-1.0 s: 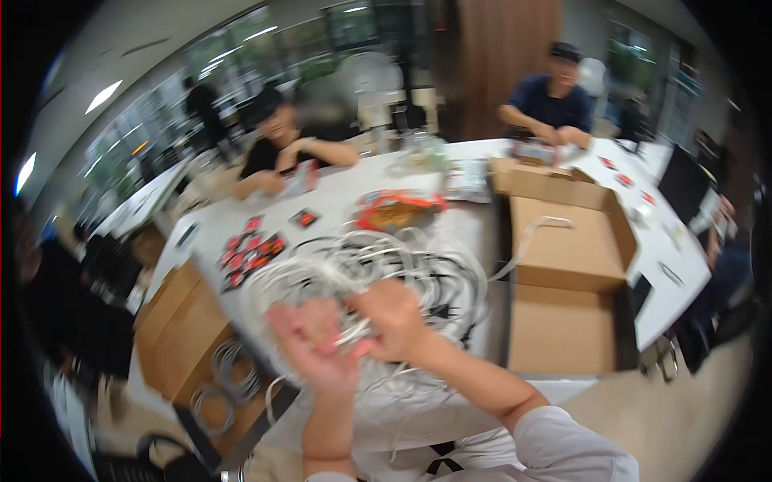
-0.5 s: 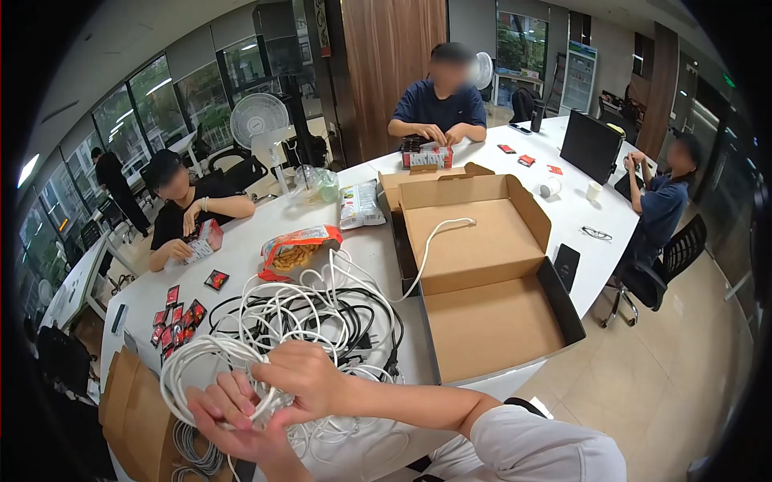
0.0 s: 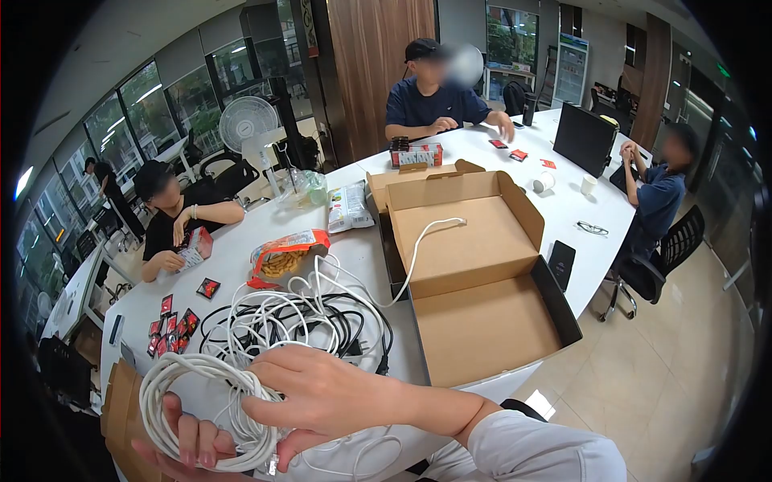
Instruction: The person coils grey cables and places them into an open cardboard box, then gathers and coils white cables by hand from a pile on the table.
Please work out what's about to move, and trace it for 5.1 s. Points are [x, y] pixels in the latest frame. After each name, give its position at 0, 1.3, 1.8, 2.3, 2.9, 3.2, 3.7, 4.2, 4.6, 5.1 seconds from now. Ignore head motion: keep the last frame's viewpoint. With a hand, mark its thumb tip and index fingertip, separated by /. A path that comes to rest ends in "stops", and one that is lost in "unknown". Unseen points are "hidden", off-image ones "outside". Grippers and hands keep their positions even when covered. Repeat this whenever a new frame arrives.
coiled white cable: [210, 412] [217, 404] [221, 398] [225, 394] [245, 419] [243, 420] [251, 409] [258, 414] [345, 400] [499, 329]
left hand: [138, 433]/[166, 384] [147, 403]/[174, 427] [152, 402]/[176, 415] [159, 392]/[185, 404] [158, 418]/[216, 415] [156, 419]/[215, 419] [161, 411]/[197, 398] [167, 408]/[190, 391] [184, 424]/[204, 402] [269, 440]/[266, 428]
right hand: [293, 463]/[262, 404] [300, 442]/[275, 409] [305, 431]/[265, 394] [306, 436]/[269, 399] [327, 470]/[291, 418] [327, 471]/[292, 419] [339, 471]/[318, 417] [327, 473]/[302, 420] [365, 431]/[390, 403] [527, 325]/[536, 343]

